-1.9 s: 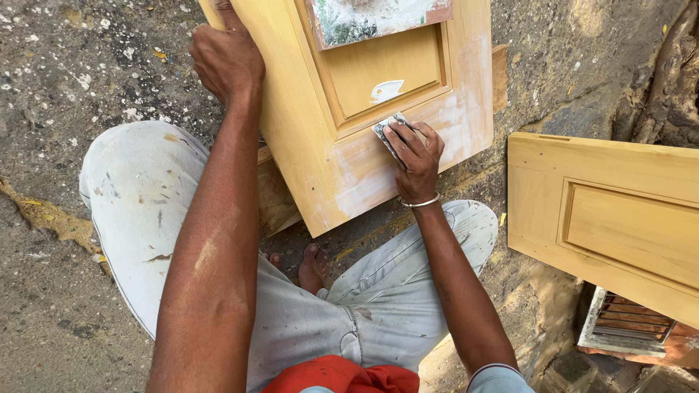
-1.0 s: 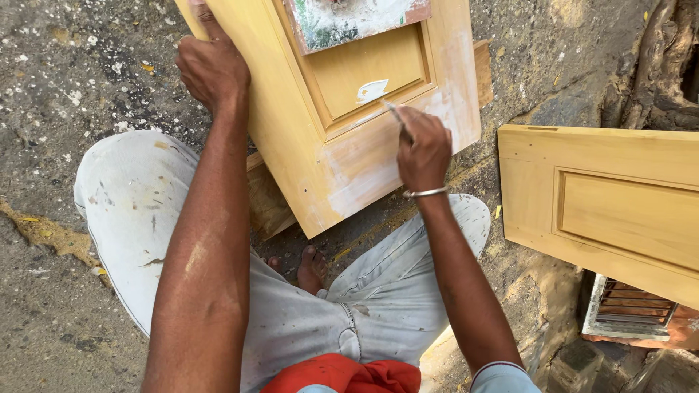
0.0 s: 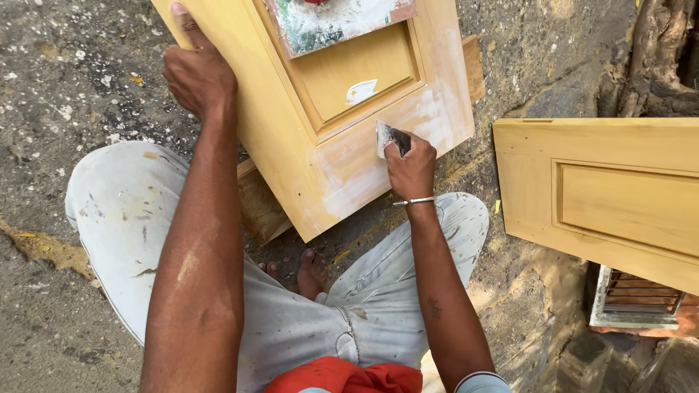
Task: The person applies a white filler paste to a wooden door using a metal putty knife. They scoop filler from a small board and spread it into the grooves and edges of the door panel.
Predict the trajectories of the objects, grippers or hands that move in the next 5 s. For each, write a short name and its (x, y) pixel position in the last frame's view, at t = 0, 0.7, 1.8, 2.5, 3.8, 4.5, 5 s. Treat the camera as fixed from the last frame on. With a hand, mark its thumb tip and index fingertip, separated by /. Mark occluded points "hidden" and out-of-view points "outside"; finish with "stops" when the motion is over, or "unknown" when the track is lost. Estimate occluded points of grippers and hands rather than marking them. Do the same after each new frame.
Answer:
metal putty knife: (391, 140) (398, 139) (408, 79) (375, 89) (502, 139) (509, 210) (541, 216)
left hand: (186, 17)/(209, 58) (186, 16)/(206, 61) (186, 15)/(205, 60) (189, 17)/(213, 61) (187, 4)/(213, 64) (268, 13)/outside (349, 120)/(369, 35)
right hand: (393, 141)/(391, 139) (397, 140)/(393, 131) (409, 84)/(404, 73) (378, 92)/(375, 82) (507, 137)/(510, 126) (527, 212)/(524, 200) (562, 224)/(557, 212)

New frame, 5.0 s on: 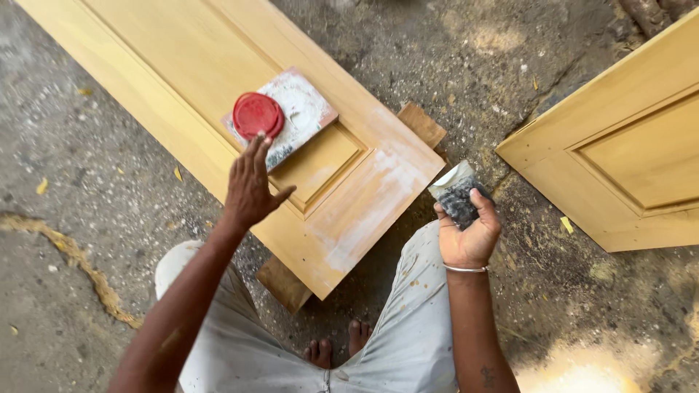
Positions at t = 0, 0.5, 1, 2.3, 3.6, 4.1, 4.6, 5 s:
metal putty knife: (460, 194) (458, 205) (447, 213) (335, 64) (291, 40) (295, 48) (288, 37) (355, 29)
paint-stained filler board: (283, 118) (283, 118) (243, 78) (212, 60) (216, 49) (203, 22) outside outside
red plastic tub: (258, 116) (258, 116) (217, 79) (186, 52) (188, 33) outside outside outside
left hand: (294, 190)/(263, 141) (295, 159)/(237, 141) (266, 111)/(207, 108) (214, 95)/(182, 89) (194, 69)/(160, 54) (173, 34)/(147, 8) outside outside
right hand: (478, 192)/(476, 186) (475, 201)/(473, 194) (462, 209)/(462, 202) (338, 63)/(338, 73) (289, 32)/(303, 45) (292, 37)/(308, 53) (291, 32)/(300, 49) (357, 23)/(360, 45)

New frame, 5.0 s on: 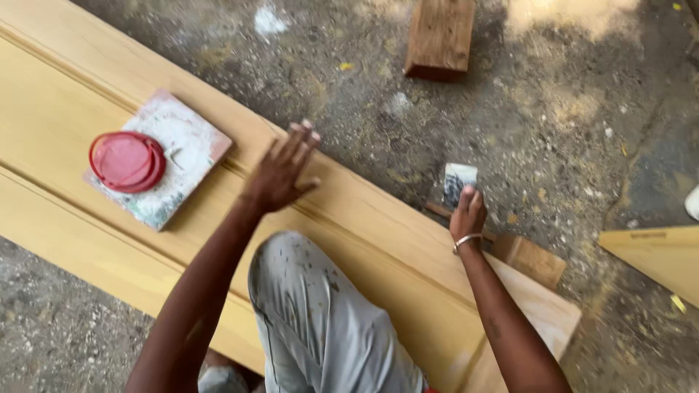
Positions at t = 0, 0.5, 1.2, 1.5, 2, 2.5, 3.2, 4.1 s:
metal putty knife: (459, 186) (455, 190) (486, 186) (573, 254) (443, 218) (297, 115) (286, 121) (278, 118)
left hand: (322, 183)/(318, 137) (313, 111)/(281, 78) (445, 259)/(440, 215) (477, 312)/(499, 277) (251, 218)/(243, 204) (253, 175)/(232, 152) (227, 178)/(209, 155) (226, 177)/(209, 156)
right hand: (468, 188)/(464, 200) (462, 188)/(466, 206) (507, 187)/(485, 194) (591, 258)/(566, 258) (445, 233)/(445, 220) (301, 122)/(307, 121) (308, 121)/(298, 119) (284, 104)/(274, 120)

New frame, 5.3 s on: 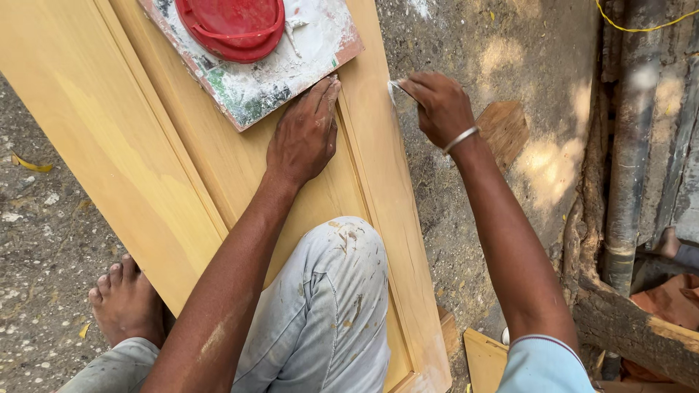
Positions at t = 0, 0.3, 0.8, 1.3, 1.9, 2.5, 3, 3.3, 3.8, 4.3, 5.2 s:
metal putty knife: (398, 90) (387, 94) (423, 135) (402, 163) (393, 145) (418, 234) (432, 216) (390, 151) (375, 111) (368, 126) (368, 174)
right hand: (420, 88)/(404, 86) (417, 88)/(390, 98) (424, 140)/(413, 133) (422, 167)/(413, 160) (403, 141)/(388, 144) (432, 234)/(413, 232) (430, 223)/(426, 220) (396, 156)/(400, 164) (379, 116)/(378, 116) (373, 131)/(372, 138) (377, 174)/(378, 180)

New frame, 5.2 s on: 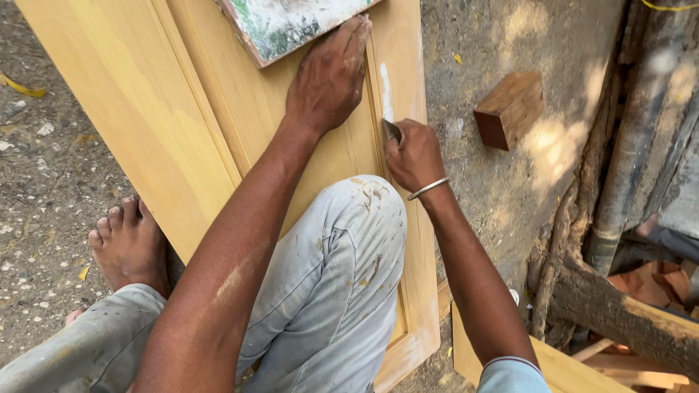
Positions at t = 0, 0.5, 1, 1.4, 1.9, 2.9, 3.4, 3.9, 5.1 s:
metal putty knife: (391, 132) (392, 68) (405, 206) (458, 114) (426, 101) (422, 130) (435, 233) (435, 191) (428, 212)
right hand: (400, 133)/(400, 139) (406, 60)/(385, 65) (419, 203)/(398, 202) (456, 117)/(450, 104) (437, 110)/(430, 94) (451, 130)/(420, 129) (451, 233)/(432, 232) (439, 195)/(439, 183) (431, 220)/(427, 215)

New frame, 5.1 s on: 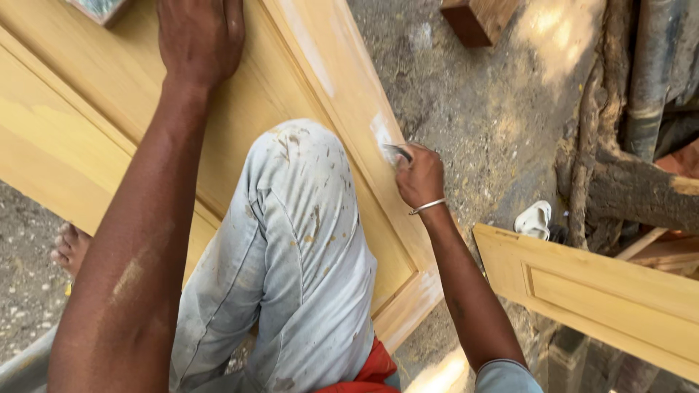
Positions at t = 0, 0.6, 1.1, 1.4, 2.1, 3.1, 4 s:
metal putty knife: (396, 153) (380, 124) (380, 93) (383, 151) (426, 203) (300, 33) (421, 190)
paint-stained filler board: (100, 8) (100, 8) (100, 8) (100, 8) outside outside outside
right hand: (401, 160)/(397, 156) (388, 128)/(383, 120) (391, 100)/(376, 96) (401, 140)/(381, 148) (423, 207)/(423, 195) (322, 41)/(308, 35) (420, 205)/(422, 190)

